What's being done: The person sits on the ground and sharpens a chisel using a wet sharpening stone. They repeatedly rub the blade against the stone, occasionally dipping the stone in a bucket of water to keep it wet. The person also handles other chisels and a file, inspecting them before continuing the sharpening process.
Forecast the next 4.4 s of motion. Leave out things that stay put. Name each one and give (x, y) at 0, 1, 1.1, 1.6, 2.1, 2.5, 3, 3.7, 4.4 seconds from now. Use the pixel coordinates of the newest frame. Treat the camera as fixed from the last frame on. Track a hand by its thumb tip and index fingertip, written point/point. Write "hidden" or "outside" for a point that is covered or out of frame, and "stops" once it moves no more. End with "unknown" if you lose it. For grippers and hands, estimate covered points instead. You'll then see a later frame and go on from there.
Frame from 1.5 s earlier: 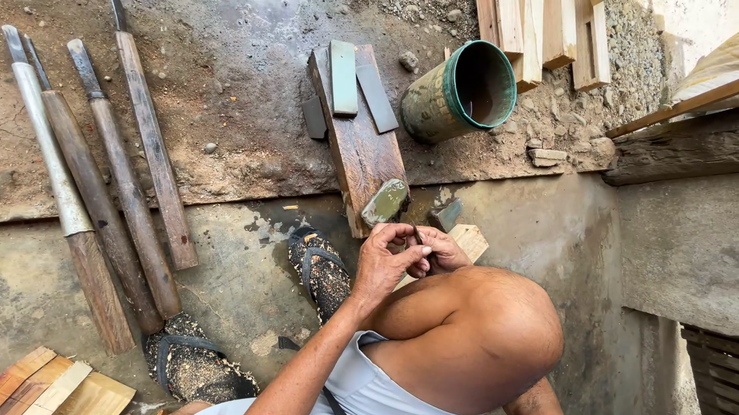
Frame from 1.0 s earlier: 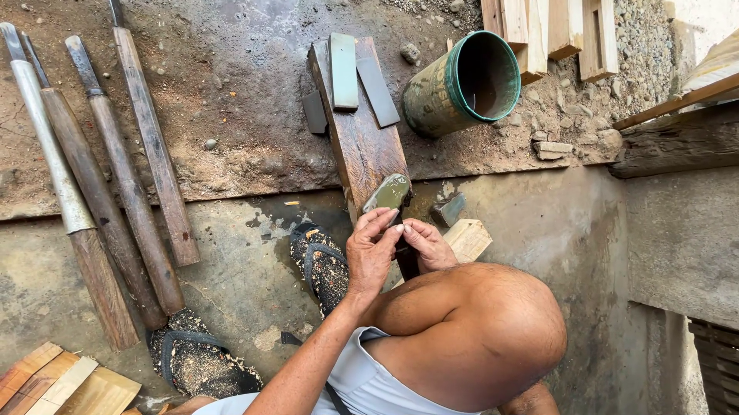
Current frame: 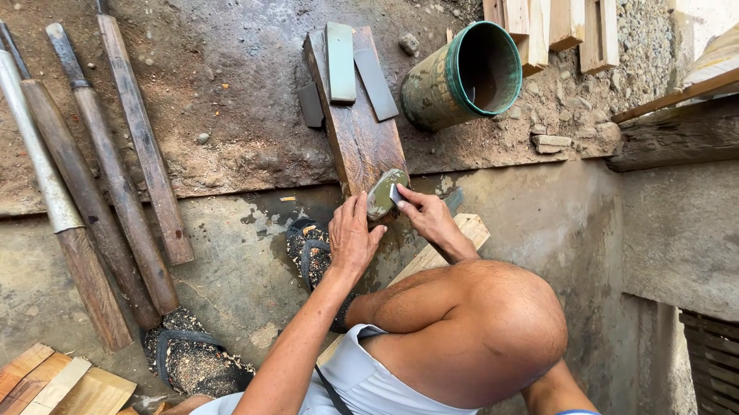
long dark-handled skew chisel: (439, 247) (565, 361) (582, 376) (504, 281) (449, 214) (432, 253) (469, 244) (475, 250) (443, 247)
right hand: (400, 204)/(397, 185) (401, 196)/(398, 178) (394, 209)/(388, 189) (390, 208)/(388, 185) (423, 164)/(430, 140) (419, 190)/(429, 170) (404, 195)/(405, 181) (390, 212)/(384, 198) (413, 189)/(409, 170)

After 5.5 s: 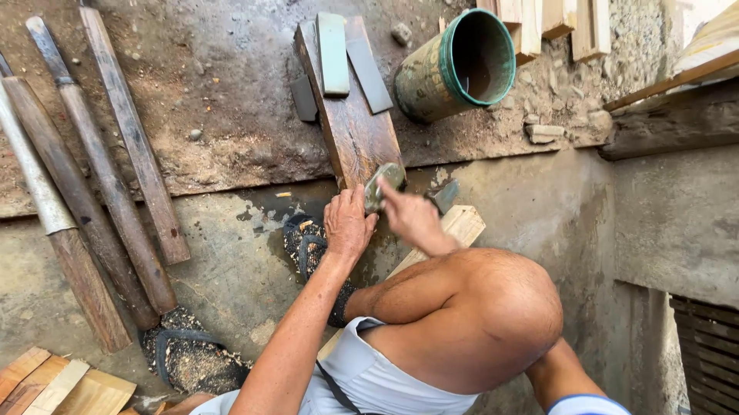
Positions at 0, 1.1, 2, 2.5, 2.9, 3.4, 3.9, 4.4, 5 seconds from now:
left hand: (372, 216)/(358, 183) outside outside outside outside outside outside outside outside

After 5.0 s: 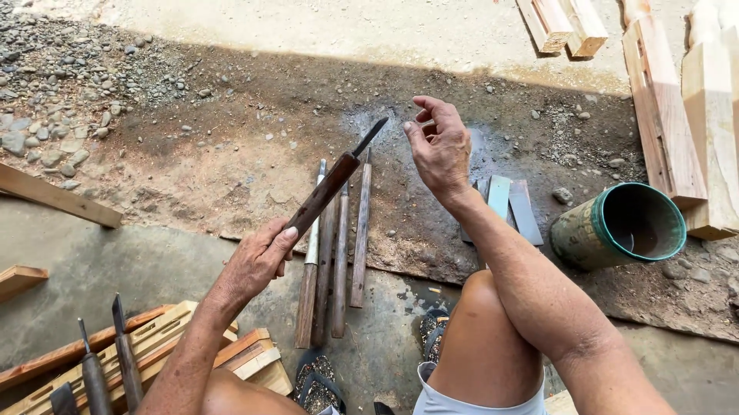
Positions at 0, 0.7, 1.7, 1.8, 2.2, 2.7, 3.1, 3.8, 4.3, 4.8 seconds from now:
long dark-handled skew chisel: (298, 224) (301, 231) (297, 237) (296, 238) (291, 238) (223, 229) (208, 224) (211, 226) (226, 220) (283, 217)
left hand: (291, 231)/(293, 242) (296, 236)/(300, 233) (298, 235)/(300, 237) (298, 235)/(299, 240) (295, 232)/(296, 233) (249, 234)/(244, 217) (238, 216)/(227, 200) (243, 230)/(228, 220) (252, 220)/(240, 208) (294, 231)/(279, 215)
right hand: (407, 124)/(414, 102) (405, 129)/(413, 100) (409, 133)/(402, 100) (409, 132)/(402, 100) (409, 129)/(404, 96) (399, 137)/(405, 107) (390, 150)/(392, 123) (386, 157)/(387, 136) (382, 162)/(381, 144) (385, 174)/(383, 156)

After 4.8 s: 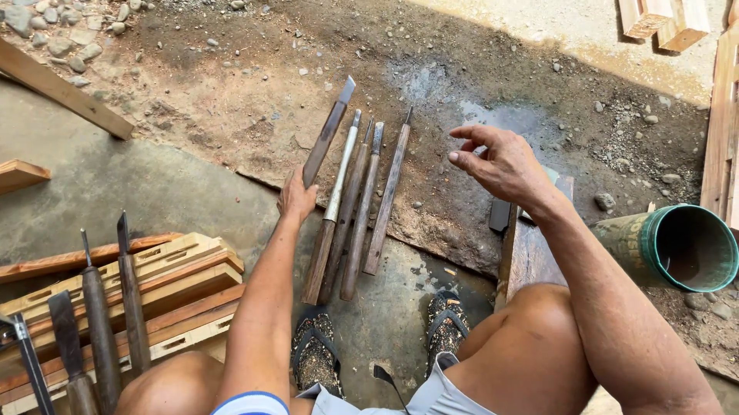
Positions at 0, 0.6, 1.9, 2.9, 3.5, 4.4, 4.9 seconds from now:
long dark-handled skew chisel: (311, 171) (280, 176) (225, 216) (214, 235) (237, 223) hidden hidden
left hand: (316, 185)/(302, 163) (296, 186)/(278, 177) (242, 217)/(221, 225) (237, 171)/(236, 172) (266, 236)/(246, 226) unknown
right hand: (452, 156)/(453, 132) (460, 176)/(457, 158) (463, 183)/(459, 170) (464, 180)/(464, 158) (425, 205)/(425, 192) (452, 190)/(449, 174) (462, 188)/(458, 167)

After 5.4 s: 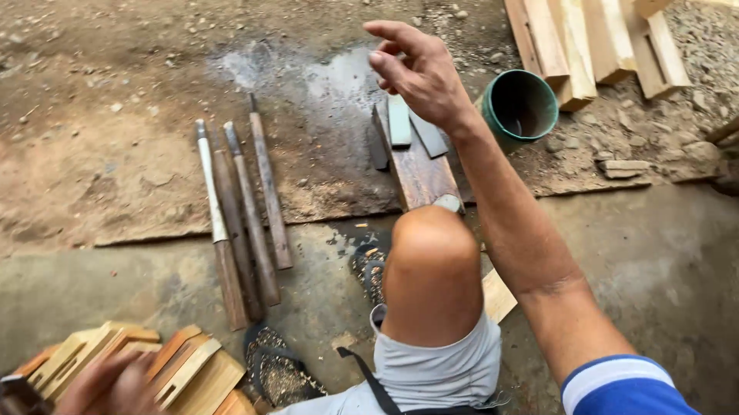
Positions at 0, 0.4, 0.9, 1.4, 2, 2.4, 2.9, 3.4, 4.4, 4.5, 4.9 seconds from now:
wood-handled round-nosed chisel: (267, 181) (282, 161) (275, 182) (279, 200) (311, 250) (324, 235) (337, 230) (342, 216) (334, 227) (334, 214) (334, 226)
rounded olive-green sharpening stone: (446, 204) (446, 204) (450, 216) (452, 206) (328, 233) (333, 244) stops
left hand: (224, 321)/(209, 311) (298, 197)/(279, 186) (291, 207)/(281, 202) (307, 201)/(278, 190) (315, 245)/(315, 236) (329, 239)/(331, 236) (348, 239)/(338, 223) (352, 234)/(338, 208) (335, 237)/(327, 207) stops
right hand: (373, 77)/(366, 54) (474, 263)/(471, 264) (453, 208)/(475, 195) (443, 206)/(475, 182) (335, 241)/(334, 201) (402, 121)/(406, 119) (398, 103)/(377, 121) (392, 123)/(385, 136) (408, 106)/(386, 125) (410, 120)/(383, 137) (411, 110)/(410, 116)

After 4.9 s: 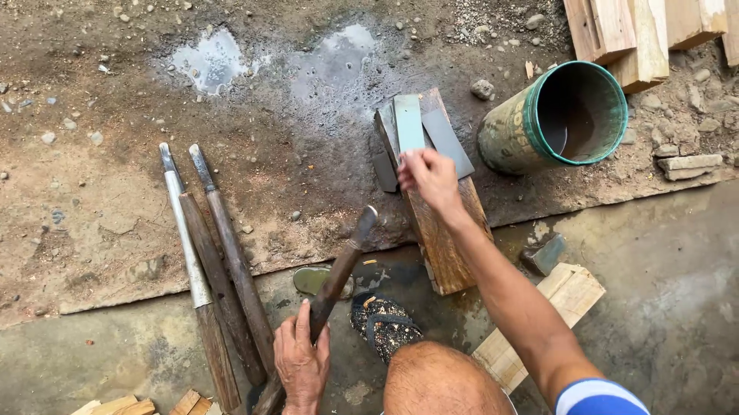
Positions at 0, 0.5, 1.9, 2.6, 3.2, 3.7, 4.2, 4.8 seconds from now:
wood-handled round-nosed chisel: (319, 314) (331, 319) (396, 296) (424, 312) stops
pale blue-green rectangular whetstone: (409, 129) (407, 126) (582, 110) (502, 247) (494, 259) (501, 241) (508, 235) (509, 233)
left hand: (323, 327)/(304, 300) (335, 328)/(341, 322) (395, 303)/(394, 295) (435, 322)/(423, 292) stops
right hand: (405, 154)/(402, 157) (399, 112)/(415, 81) (517, 106)/(526, 88) (494, 260)/(505, 233) (488, 268)/(497, 240) (491, 256)/(498, 232) stops

